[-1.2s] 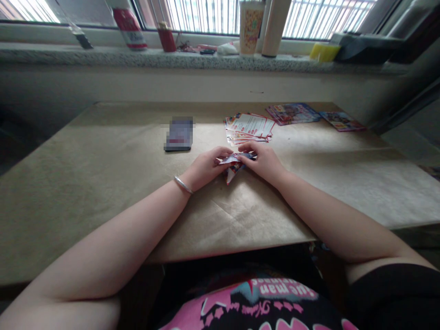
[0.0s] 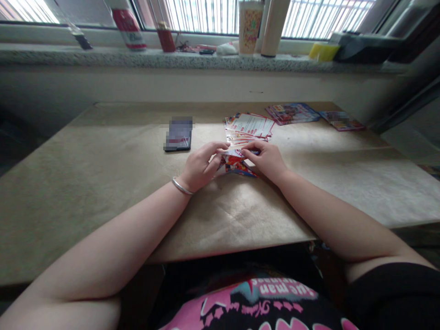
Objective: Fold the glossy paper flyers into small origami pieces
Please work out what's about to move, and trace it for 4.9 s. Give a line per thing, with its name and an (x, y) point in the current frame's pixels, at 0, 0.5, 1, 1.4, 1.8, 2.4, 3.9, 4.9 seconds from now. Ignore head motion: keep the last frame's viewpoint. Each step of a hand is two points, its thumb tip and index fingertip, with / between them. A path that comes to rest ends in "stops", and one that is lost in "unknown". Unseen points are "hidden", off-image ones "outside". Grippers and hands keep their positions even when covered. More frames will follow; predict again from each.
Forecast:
folded blue and red glossy flyer: (237, 161) (236, 162) (234, 163) (233, 163) (236, 160) (237, 161) (233, 146) (231, 144)
left hand: (223, 155)/(228, 149) (228, 158)/(228, 151) (224, 156)/(223, 144) (227, 156)/(229, 149) (235, 173)/(237, 141) (234, 173)/(234, 156) (221, 155)/(223, 143) (220, 152)/(220, 149)

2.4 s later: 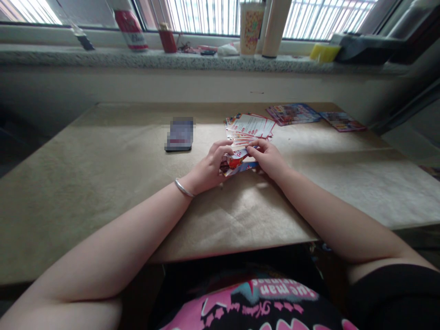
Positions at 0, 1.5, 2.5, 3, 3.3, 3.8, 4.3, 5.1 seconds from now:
folded blue and red glossy flyer: (238, 161) (234, 146) (232, 145) (235, 149) (237, 145) (239, 151) (235, 146) (236, 146)
left hand: (235, 174)/(235, 156) (222, 155)/(224, 143) (221, 152)/(221, 150) (222, 152)/(222, 154) (217, 145)/(216, 144) (225, 152)/(225, 150) (227, 149)/(223, 144) (226, 153)/(225, 150)
right hand: (246, 148)/(247, 150) (240, 154)/(240, 153) (243, 151)/(241, 146) (246, 151)/(245, 147) (244, 152)/(241, 145) (247, 154)/(240, 146) (241, 150)/(237, 146) (243, 149)/(243, 146)

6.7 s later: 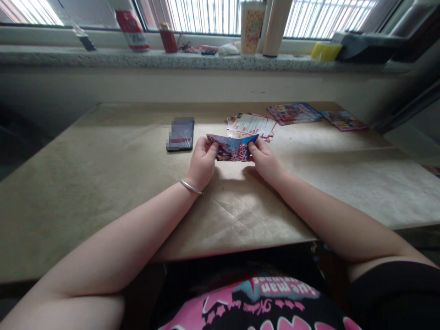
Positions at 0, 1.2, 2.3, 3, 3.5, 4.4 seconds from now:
left hand: (220, 140)/(216, 143) (229, 146)/(223, 146) (231, 155)/(231, 151) (231, 150)/(224, 143) (235, 155)/(225, 138) (237, 158)/(232, 151)
right hand: (246, 142)/(244, 143) (238, 151)/(240, 152) (245, 145)/(249, 144) (242, 147)/(243, 147) (239, 150)/(243, 147) (238, 154)/(241, 150)

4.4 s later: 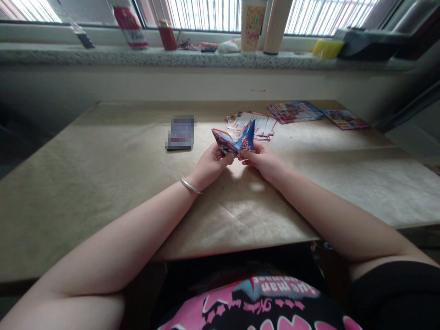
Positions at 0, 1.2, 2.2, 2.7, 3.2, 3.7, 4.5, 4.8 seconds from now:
folded blue and red glossy flyer: (235, 143) (239, 145) (237, 145) (235, 148) (233, 149) (239, 154) (240, 164) (241, 162)
left hand: (238, 156)/(232, 150) (237, 161)/(234, 148) (233, 150)/(227, 147) (232, 145)/(226, 146) (231, 147)/(225, 147) (222, 155)/(223, 155) (226, 163)/(232, 162) (221, 152)/(228, 154)
right hand: (239, 153)/(241, 149) (233, 161)/(239, 156) (237, 154)/(238, 153) (238, 152)/(242, 154) (236, 154)/(239, 155) (251, 155)/(246, 153) (245, 161)/(244, 158) (246, 157)/(247, 158)

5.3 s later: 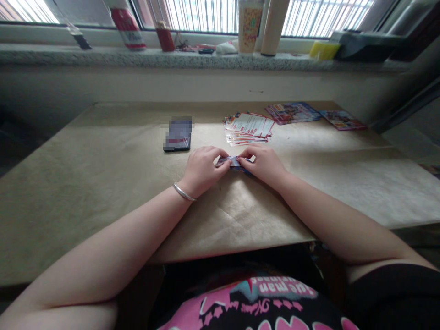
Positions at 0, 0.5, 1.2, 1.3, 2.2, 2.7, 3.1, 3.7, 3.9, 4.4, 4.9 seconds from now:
left hand: (231, 162)/(227, 161) (231, 162)/(235, 152) (230, 166)/(234, 158) (230, 165)/(234, 159) (233, 167)/(234, 162) (230, 168)/(229, 167) (230, 178)/(233, 161) (223, 160)/(223, 154) (223, 160)/(222, 153) (222, 168)/(223, 149) (225, 173)/(220, 141)
right hand: (240, 160)/(241, 162) (240, 155)/(239, 157) (237, 161)/(237, 159) (238, 161)/(236, 160) (235, 165)/(234, 161) (237, 163)/(235, 161) (242, 161)/(239, 160) (252, 160)/(239, 155) (248, 160)/(237, 156) (248, 160)/(237, 155) (245, 155)/(242, 153)

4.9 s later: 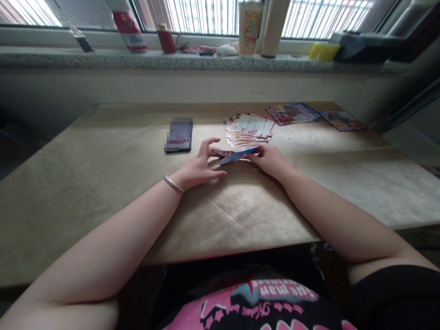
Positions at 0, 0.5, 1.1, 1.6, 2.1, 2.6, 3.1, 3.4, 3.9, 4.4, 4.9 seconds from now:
folded blue and red glossy flyer: (234, 156) (232, 154) (230, 147) (231, 147) (233, 146) (236, 153) (235, 163) (236, 159) (230, 155) stops
left hand: (226, 174)/(220, 142) (224, 158)/(223, 156) (222, 147)/(217, 144) (226, 150)/(220, 146) (226, 153)/(224, 149) (226, 157)/(225, 154) (231, 165)/(228, 160) (226, 160)/(225, 158) (227, 162)/(232, 163) (218, 160)/(227, 157) (223, 155)/(220, 157)
right hand: (246, 156)/(243, 154) (240, 157)/(239, 154) (240, 152)/(237, 152) (238, 152)/(237, 151) (235, 155)/(236, 152) (238, 156)/(241, 153) (242, 160)/(241, 163) (243, 158)/(241, 159) (250, 145)/(252, 136) (241, 164)/(239, 156) (244, 156)/(242, 147)

